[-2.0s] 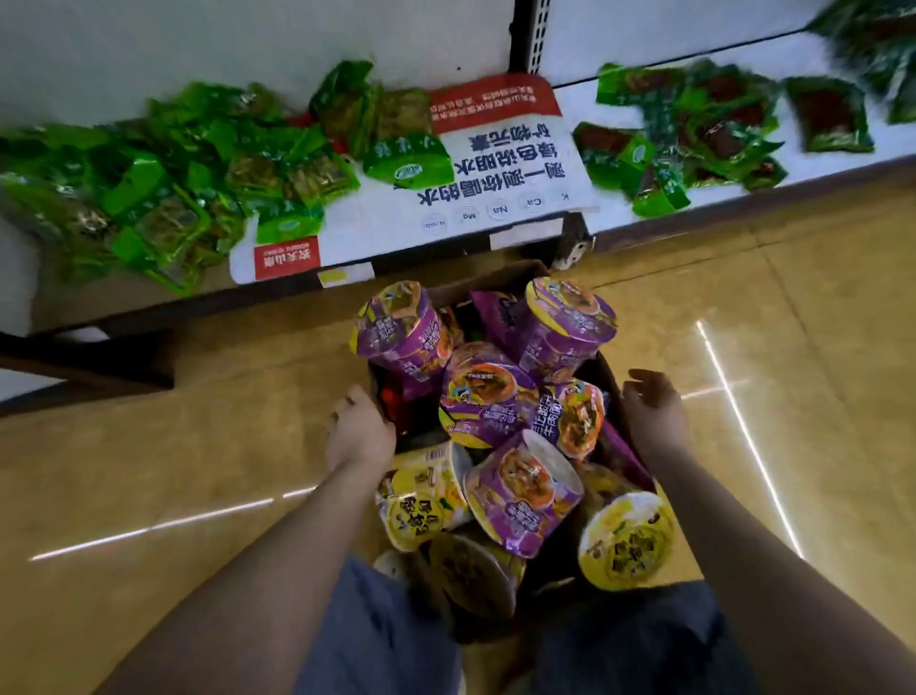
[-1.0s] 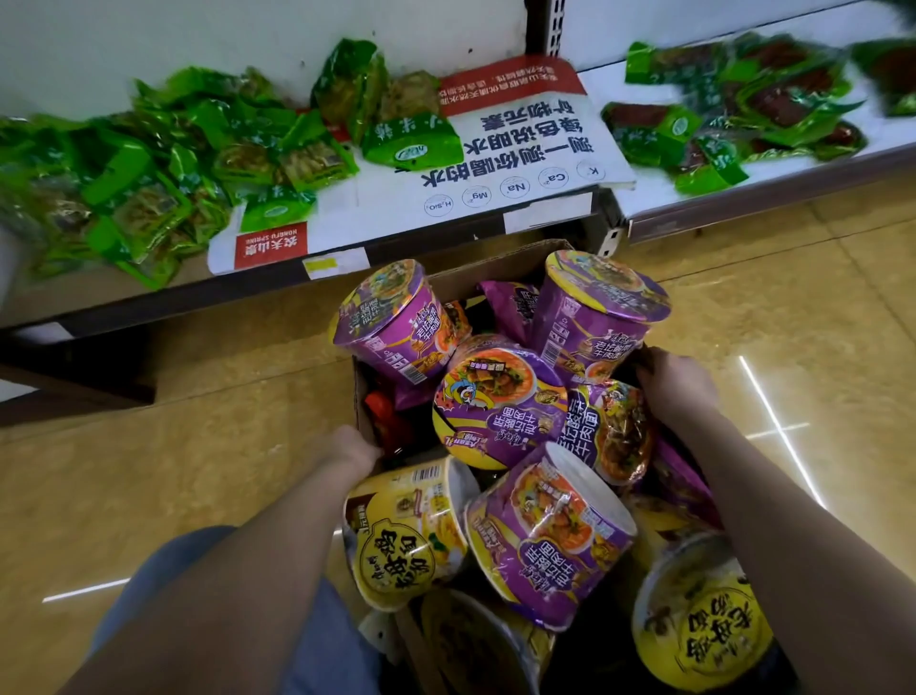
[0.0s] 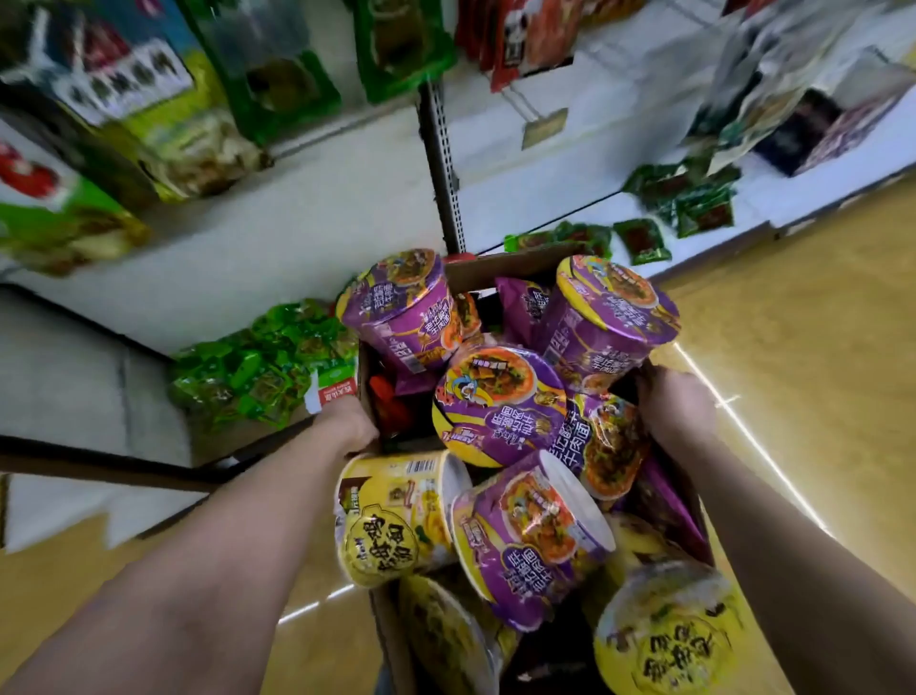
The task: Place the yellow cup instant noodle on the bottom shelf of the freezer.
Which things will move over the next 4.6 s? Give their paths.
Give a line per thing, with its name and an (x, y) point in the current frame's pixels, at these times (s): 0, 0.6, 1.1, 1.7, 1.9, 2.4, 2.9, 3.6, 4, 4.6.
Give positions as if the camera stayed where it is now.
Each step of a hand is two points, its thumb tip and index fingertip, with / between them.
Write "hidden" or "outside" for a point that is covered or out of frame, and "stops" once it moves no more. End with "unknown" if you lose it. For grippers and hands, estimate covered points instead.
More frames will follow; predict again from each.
cardboard box of instant noodles: (522, 480) (669, 525) (795, 435) outside outside outside outside outside outside outside
yellow instant noodle cup: (664, 619) outside (899, 659) outside outside outside outside outside outside outside
yellow instant noodle cup: (399, 516) (508, 511) (663, 364) (851, 216) outside outside outside outside outside outside
yellow instant noodle cup: (455, 633) (548, 693) (650, 488) (797, 308) (893, 267) outside outside outside outside outside
purple instant noodle cup: (531, 537) (662, 598) (771, 480) outside outside outside outside outside outside outside
left hand: (372, 424)/(365, 425) (500, 405)/(481, 398) (679, 279)/(652, 276) (876, 160)/(850, 155) outside/(912, 126) outside outside outside outside outside
right hand: (640, 372)/(652, 384) (892, 467)/(892, 480) outside outside outside outside outside outside outside outside

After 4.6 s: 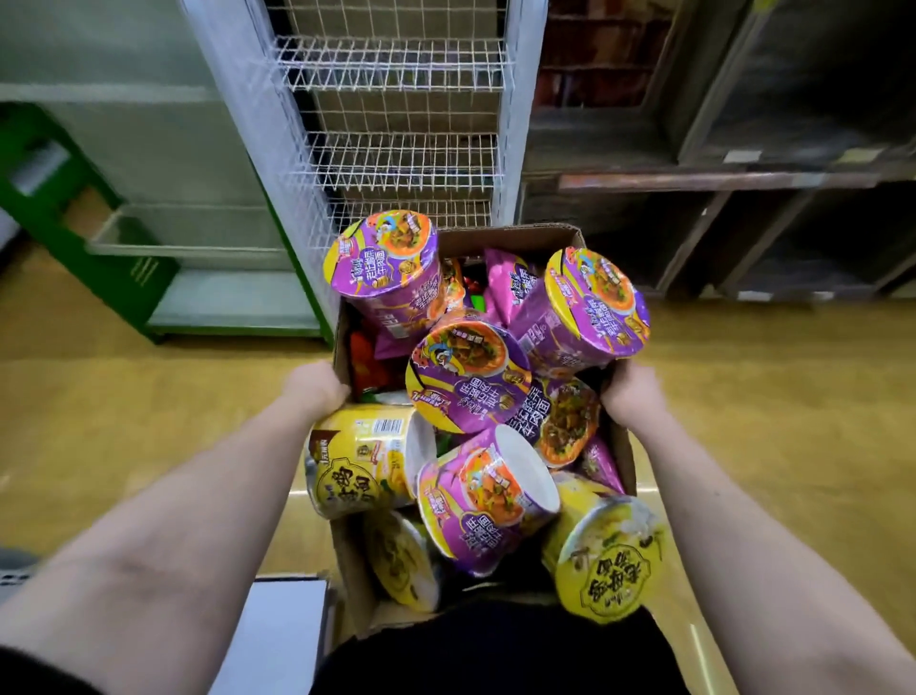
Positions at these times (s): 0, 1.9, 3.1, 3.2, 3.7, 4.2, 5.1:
cardboard box of instant noodles: (479, 423) (401, 370) (403, 395) (404, 394) (401, 392) (393, 398) (393, 398)
yellow instant noodle cup: (601, 549) (453, 303) (439, 340) stops
yellow instant noodle cup: (368, 459) (389, 384) (396, 413) stops
yellow instant noodle cup: (404, 557) (441, 384) (438, 404) stops
purple instant noodle cup: (487, 499) (426, 344) (417, 374) stops
left hand: (346, 385)/(330, 384) (342, 382)/(343, 396) (368, 419)/(371, 428) (360, 417)/(364, 428) (353, 385)/(348, 394) (390, 321)/(388, 325) (429, 335)/(416, 334)
right hand: (613, 379)/(611, 379) (386, 286)/(391, 284) (381, 332)/(386, 327) (381, 330)/(383, 326) (380, 327)/(378, 325) (405, 320)/(400, 320) (431, 336)/(421, 325)

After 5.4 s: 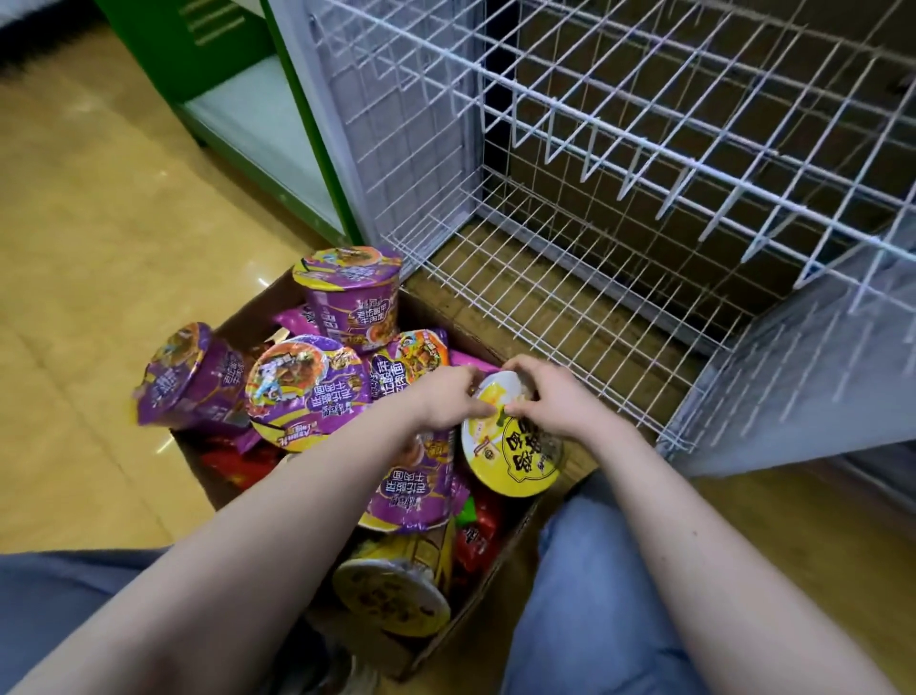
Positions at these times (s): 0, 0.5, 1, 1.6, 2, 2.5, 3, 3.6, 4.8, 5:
yellow instant noodle cup: (511, 436) (508, 332) (495, 274) (502, 224) (489, 200) (501, 177) stops
left hand: (498, 407)/(482, 377) (475, 302)/(466, 319) (455, 252)/(436, 253) (450, 204)/(445, 198) (449, 199)/(441, 190) (478, 190)/(480, 179) (463, 196)/(460, 189) (384, 280)/(383, 266) (295, 407)/(299, 397) (297, 403)/(302, 392)
right hand: (502, 409)/(500, 372) (555, 309)/(569, 291) (511, 276)/(545, 267) (497, 230)/(521, 229) (491, 210)/(489, 209) (486, 189)/(472, 189) (474, 195)/(464, 190) (437, 289)/(417, 277) (278, 469)/(294, 468) (281, 457)/(292, 464)

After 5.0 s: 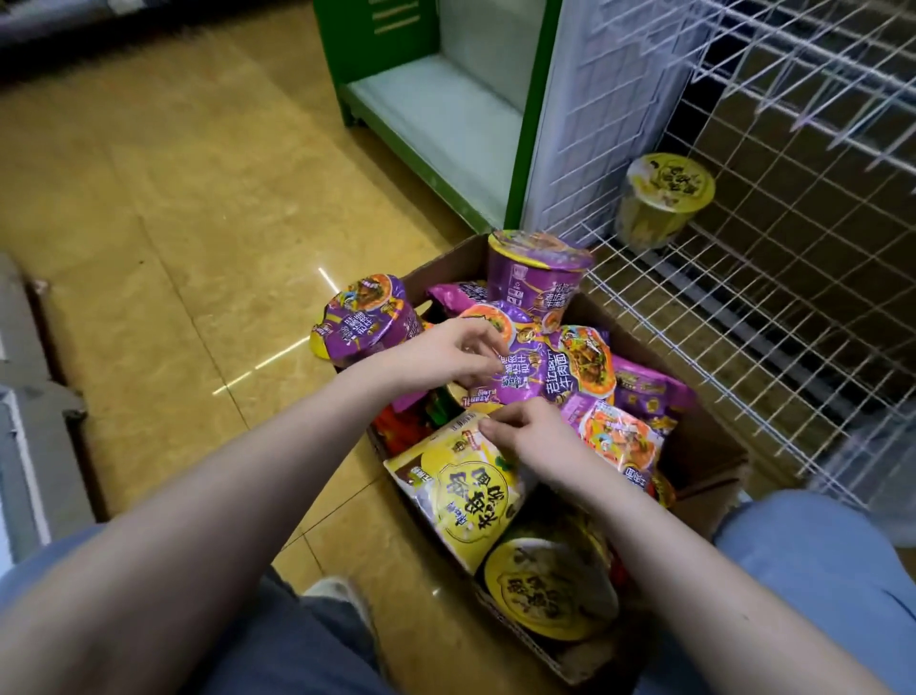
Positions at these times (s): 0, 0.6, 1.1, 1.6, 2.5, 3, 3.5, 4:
yellow instant noodle cup: (462, 484) (555, 350) (650, 277) (653, 280) (697, 246) (726, 262) (733, 255) (733, 241)
left hand: (503, 367)/(506, 358) (577, 276)/(578, 314) (710, 279)/(657, 270) (688, 266)/(647, 231) (668, 190)/(663, 186) (670, 223)/(673, 188) (652, 239)/(680, 195) (649, 242)/(678, 192)
right hand: (474, 417)/(474, 428) (614, 337)/(615, 347) (704, 321)/(680, 300) (776, 241)/(735, 246) (729, 242)/(716, 255) (742, 257)/(734, 275) (740, 257)/(736, 273) (696, 284)/(728, 244)

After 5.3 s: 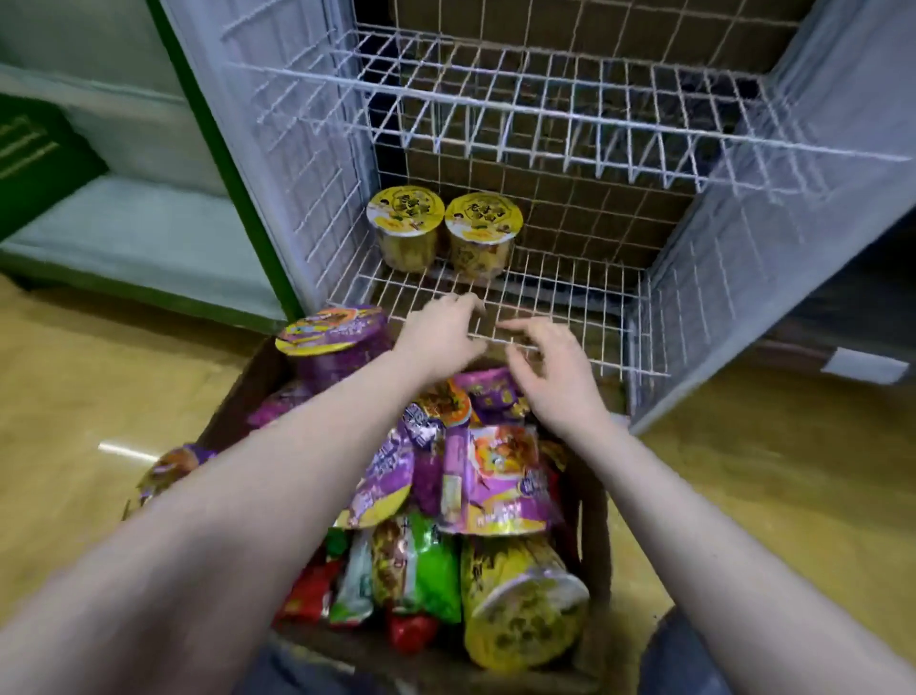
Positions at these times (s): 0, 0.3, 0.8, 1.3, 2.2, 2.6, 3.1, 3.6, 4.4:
yellow instant noodle cup: (521, 599) (521, 599) (524, 614) (534, 619) (487, 368) (447, 298) (425, 255) (430, 222) (405, 177)
left hand: (484, 340)/(478, 308) (497, 457)/(477, 430) (487, 562)/(470, 474) (513, 589)/(500, 515) (475, 398)/(415, 366) (426, 314)/(380, 312) (395, 242)/(376, 239) (402, 227)/(378, 216) (395, 198)/(375, 200)
right hand: (507, 348)/(498, 327) (534, 505)/(532, 490) (524, 597)/(499, 557) (540, 570)/(528, 559) (565, 382)/(557, 399) (517, 318)/(522, 321) (452, 270)/(462, 276) (435, 247)/(451, 249) (413, 198)/(403, 197)

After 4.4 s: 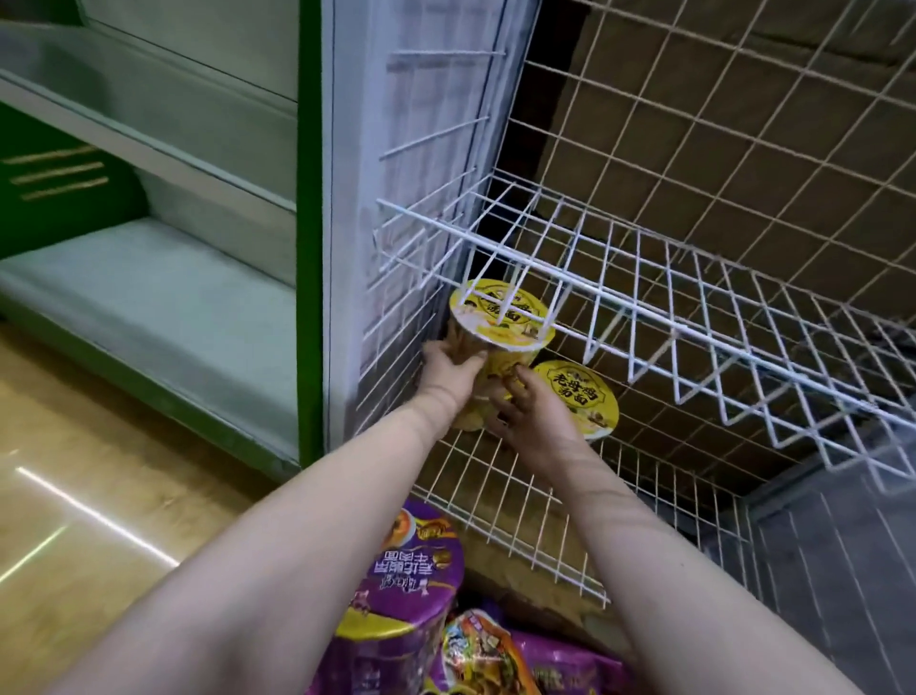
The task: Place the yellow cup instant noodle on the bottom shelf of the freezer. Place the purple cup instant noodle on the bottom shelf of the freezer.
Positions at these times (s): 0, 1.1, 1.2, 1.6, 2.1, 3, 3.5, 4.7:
left hand: (486, 356)/(455, 348) (524, 419)/(489, 364) (545, 426)/(498, 365) (580, 509)/(549, 431) outside outside outside outside/(715, 686)
right hand: (512, 367)/(500, 363) (543, 420)/(544, 399) (549, 421)/(548, 397) (633, 495)/(612, 446) outside outside outside outside

